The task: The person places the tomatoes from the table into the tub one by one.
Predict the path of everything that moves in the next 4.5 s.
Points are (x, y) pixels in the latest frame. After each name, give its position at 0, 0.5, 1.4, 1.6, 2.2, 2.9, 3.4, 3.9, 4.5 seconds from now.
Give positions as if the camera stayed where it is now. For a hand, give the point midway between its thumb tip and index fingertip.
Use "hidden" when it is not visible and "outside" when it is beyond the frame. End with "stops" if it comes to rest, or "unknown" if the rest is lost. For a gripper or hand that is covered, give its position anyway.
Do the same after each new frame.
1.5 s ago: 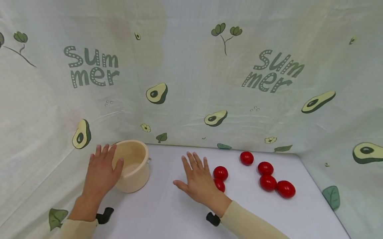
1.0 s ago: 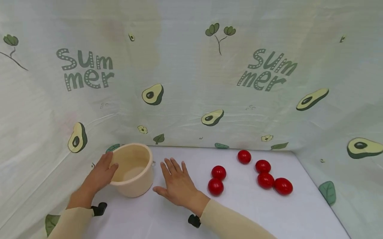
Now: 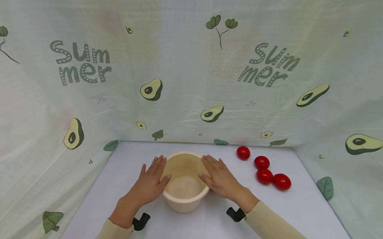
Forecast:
red tomato: (217, 182) (217, 182) (226, 171) (219, 155) (185, 174) (185, 176) (184, 185) stops
right hand: (202, 169) (221, 172) (230, 175) (222, 161) (188, 179) (188, 181) (187, 177) (223, 155) (223, 173)

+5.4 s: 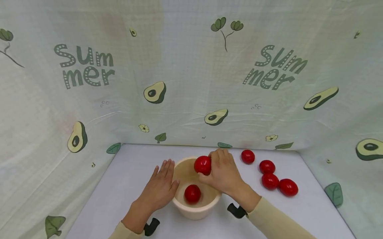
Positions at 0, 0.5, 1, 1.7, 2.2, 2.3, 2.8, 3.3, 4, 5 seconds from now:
red tomato: (203, 165) (196, 173) (202, 200) stops
red tomato: (288, 187) (288, 187) (288, 187) (288, 187) (288, 187) (288, 187) (287, 187) (286, 175) (205, 171) (194, 184)
right hand: (207, 168) (199, 177) (200, 176) (214, 169) (276, 179) (285, 183) (295, 193) (294, 181) (210, 173) (210, 174)

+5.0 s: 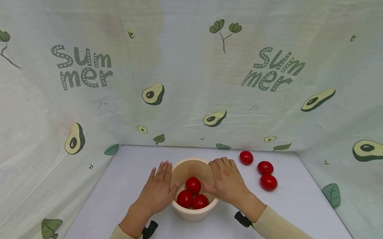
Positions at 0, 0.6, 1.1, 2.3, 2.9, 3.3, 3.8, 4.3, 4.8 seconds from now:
red tomato: (269, 183) (267, 182) (266, 181) (241, 165) (205, 175) (204, 179) (205, 192) stops
right hand: (209, 176) (255, 173) (273, 185) (247, 169) (208, 179) (207, 182) (208, 180) (221, 171) (252, 165)

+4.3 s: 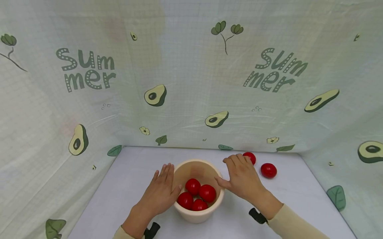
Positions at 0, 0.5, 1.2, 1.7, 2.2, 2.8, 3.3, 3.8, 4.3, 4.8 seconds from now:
red tomato: (269, 171) (268, 170) (268, 170) (267, 170) (266, 169) (238, 159) (202, 177) (200, 181) (193, 191) (193, 191)
right hand: (223, 172) (254, 166) (276, 175) (275, 177) (273, 175) (244, 163) (206, 181) (202, 185) (203, 183) (229, 159)

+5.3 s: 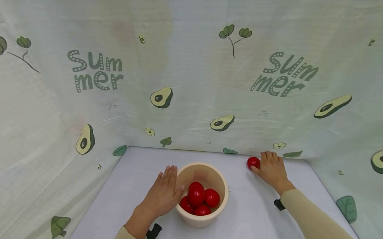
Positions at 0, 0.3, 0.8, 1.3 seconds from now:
red tomato: (253, 163) (253, 163) (249, 160) (225, 162)
right hand: (261, 163) (259, 167) (255, 164) (229, 164)

